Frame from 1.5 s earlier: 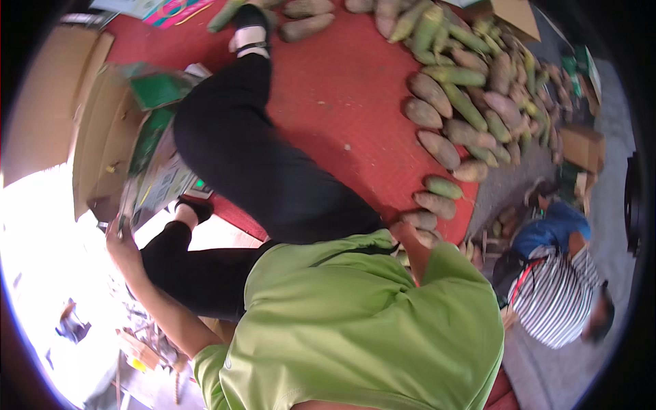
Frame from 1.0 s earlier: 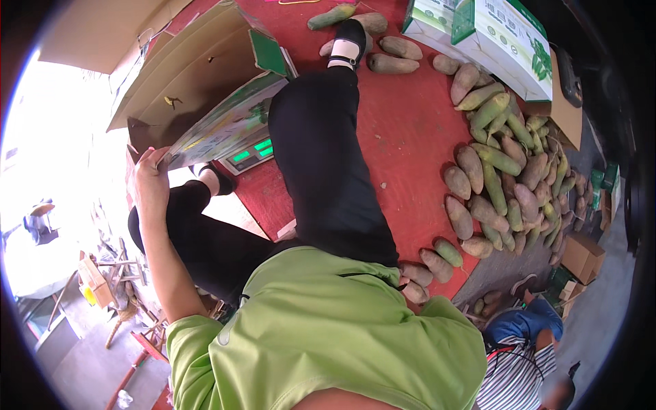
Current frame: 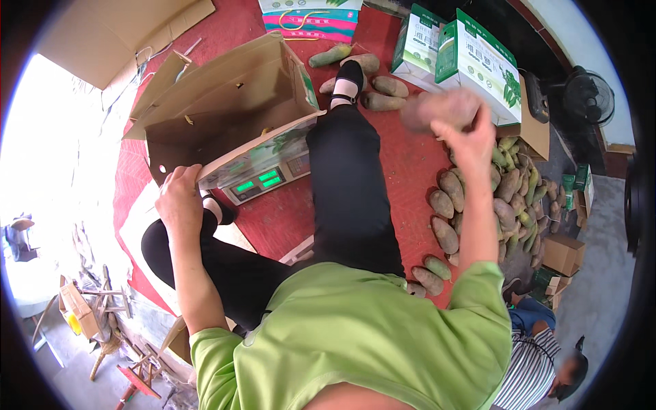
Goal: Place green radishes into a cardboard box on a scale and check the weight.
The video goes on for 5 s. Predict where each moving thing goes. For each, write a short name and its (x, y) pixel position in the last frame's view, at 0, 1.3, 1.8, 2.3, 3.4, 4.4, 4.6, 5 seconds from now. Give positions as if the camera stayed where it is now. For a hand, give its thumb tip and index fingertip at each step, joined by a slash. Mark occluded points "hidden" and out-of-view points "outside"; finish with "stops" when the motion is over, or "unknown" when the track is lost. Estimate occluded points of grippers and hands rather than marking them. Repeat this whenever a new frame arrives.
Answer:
brown muddy radish: (442, 203) (442, 203) (442, 203) (442, 202) (439, 207) (422, 161) (419, 94) (221, 97)
left hand: (190, 182)/(198, 168) (193, 184)/(198, 170) (187, 177)/(188, 166) (181, 176)/(179, 167) (177, 180)/(173, 177) (191, 189)/(198, 169) (194, 193)/(201, 173) (201, 190)/(205, 173)
right hand: (433, 126)/(461, 94) (183, 121)/(177, 107) (408, 180)/(408, 176) (434, 208)/(439, 197) (428, 203)/(445, 214) (412, 169)/(427, 147) (409, 112)/(426, 77) (254, 117)/(221, 83)

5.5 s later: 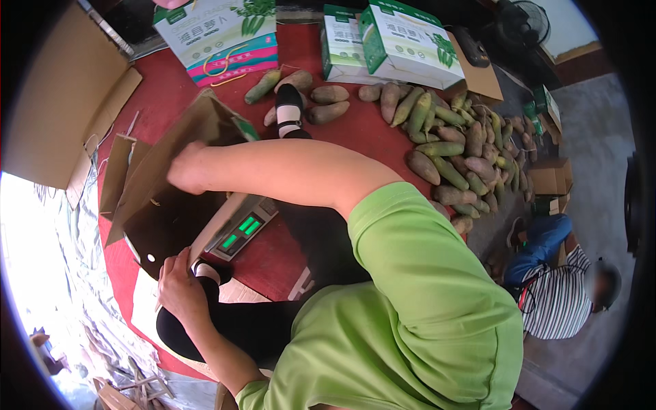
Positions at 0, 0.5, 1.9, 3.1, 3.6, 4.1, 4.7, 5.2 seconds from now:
open cardboard box: (184, 195) (179, 189) (174, 191) (187, 185) (190, 183) (189, 190) (180, 186) (183, 182)
brown muddy radish: (439, 209) (439, 209) (425, 217) (361, 202) (363, 195) (349, 101) (176, 231) hidden
left hand: (185, 264)/(184, 249) (176, 261)/(175, 246) (165, 262)/(160, 262) (174, 264)/(173, 252) (181, 274)/(181, 247) (188, 266)/(185, 249) stops
right hand: (195, 186)/(187, 178) (346, 140)/(343, 133) (421, 216)/(422, 209) (367, 201)/(378, 190) (352, 200)/(370, 199) (351, 125)/(359, 81) (208, 223)/(183, 214) (183, 232)/(169, 227)

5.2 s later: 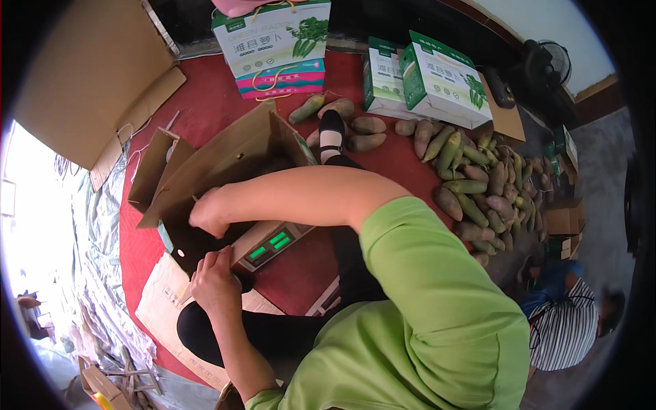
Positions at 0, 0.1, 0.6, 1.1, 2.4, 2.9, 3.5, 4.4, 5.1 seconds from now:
open cardboard box: (231, 184) (233, 184) (232, 195) (232, 195) (232, 195) (232, 195) (232, 195) (232, 195) (238, 206)
brown muddy radish: (448, 202) (448, 202) (448, 202) (448, 202) (444, 204) (435, 218) (415, 219) (230, 167) (215, 223)
left hand: (227, 261)/(229, 248) (227, 258)/(227, 244) (316, 232)/(324, 227) (336, 227)/(345, 226) (336, 249)/(349, 251) (338, 240)/(351, 239) (340, 223)/(352, 217) (322, 270)/(315, 265) (245, 270)/(240, 257)
right hand: (224, 232)/(209, 225) (208, 227)/(187, 215) (391, 207)/(390, 201) (386, 254)/(383, 250) (442, 226)/(449, 208) (439, 226)/(441, 207) (414, 231)/(420, 213) (266, 183)/(229, 146) (234, 224)/(223, 212)

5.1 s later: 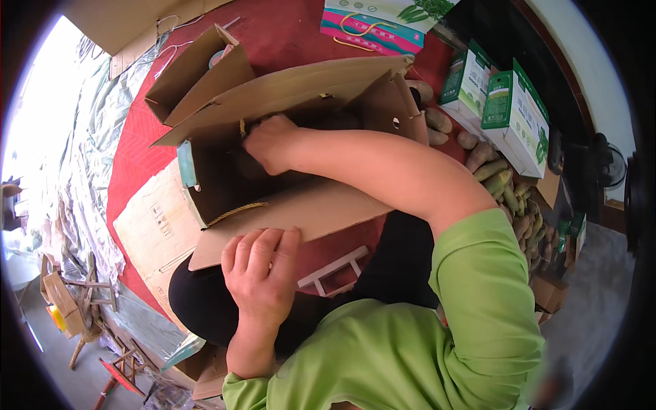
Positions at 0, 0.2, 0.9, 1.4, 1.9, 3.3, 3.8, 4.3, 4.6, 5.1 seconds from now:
open cardboard box: (292, 154) (288, 143) (288, 122) (268, 116) (267, 119) (287, 131) (294, 128) (290, 129) (282, 133) (291, 125)
brown muddy radish: (251, 162) hidden hidden hidden hidden (271, 146) stops
brown muddy radish: (421, 315) (421, 315) (421, 315) (416, 315) (412, 313) (428, 310) (437, 241) (498, 109) (343, 127) hidden
left hand: (289, 247)/(290, 231) (284, 238)/(284, 224) (267, 209)/(264, 195) (253, 198)/(246, 189) (253, 197)/(238, 191) (273, 216)/(272, 212) (282, 225)/(281, 215) (283, 223)/(282, 213) (281, 221)/(279, 210) (274, 213)/(272, 201)
right hand: (273, 170)/(262, 150) (262, 164)/(246, 141) (435, 243)/(434, 239) (405, 308)/(406, 305) (408, 311)/(408, 303) (415, 303)/(418, 298) (445, 249)/(452, 238) (536, 162)/(550, 127) (406, 144)/(408, 107) (453, 205)/(452, 197)

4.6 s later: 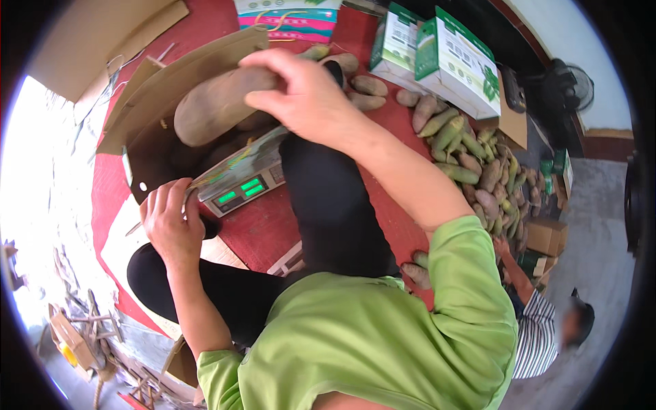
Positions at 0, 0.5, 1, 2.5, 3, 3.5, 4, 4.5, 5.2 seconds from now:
open cardboard box: (200, 128) (218, 119) (221, 120) (212, 125) (216, 123) (203, 126) (204, 130) (204, 130) (214, 120)
brown muddy radish: (226, 102) hidden hidden hidden (253, 128) stops
small green radish: (421, 259) (421, 259) (421, 259) (431, 267) (415, 248) (427, 133) (272, 56) (239, 106) (239, 106)
left hand: (191, 192)/(186, 182) (186, 187)/(181, 177) (178, 182)/(172, 172) (174, 189)/(165, 181) (198, 199)/(189, 190) (206, 200)/(193, 188) (205, 194)/(192, 185) (201, 194)/(189, 182) (173, 185)/(166, 174)
right hand: (255, 93)/(251, 63) (389, 155)/(387, 148) (382, 255)/(382, 254) (415, 264)/(415, 260) (411, 242)/(417, 228) (443, 144)/(453, 126) (315, 44)/(315, 9) (378, 120)/(379, 108) (400, 284)/(399, 283)

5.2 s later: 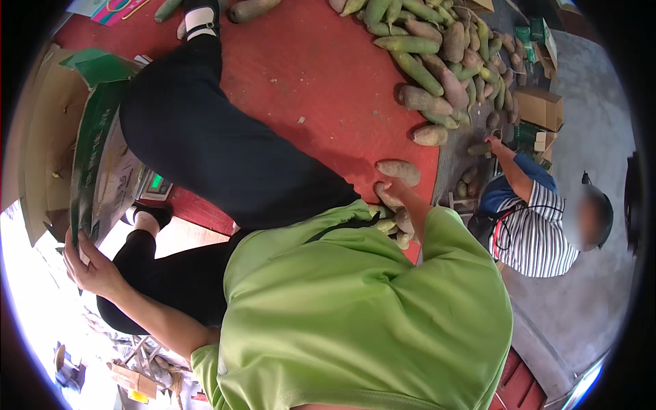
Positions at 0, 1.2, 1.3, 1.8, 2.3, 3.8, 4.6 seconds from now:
open cardboard box: (77, 149) (84, 156) (84, 157) (76, 163) (62, 173) (82, 146) (88, 152)
brown muddy radish: (398, 172) (398, 178) (399, 176) (396, 170) (355, 114) (337, 18) (337, 18)
left hand: (79, 232)/(70, 227) (81, 235)/(74, 232) (83, 234)/(75, 232) (87, 229)/(78, 228) (100, 231)/(83, 227) (72, 256)/(71, 242) (72, 275)/(75, 252)
right hand: (383, 185)/(383, 184) (378, 179)/(378, 172) (381, 178)/(382, 173) (389, 161)/(393, 154) (366, 108)/(371, 96) (367, 39)/(379, 38) (357, 27)/(372, 31)

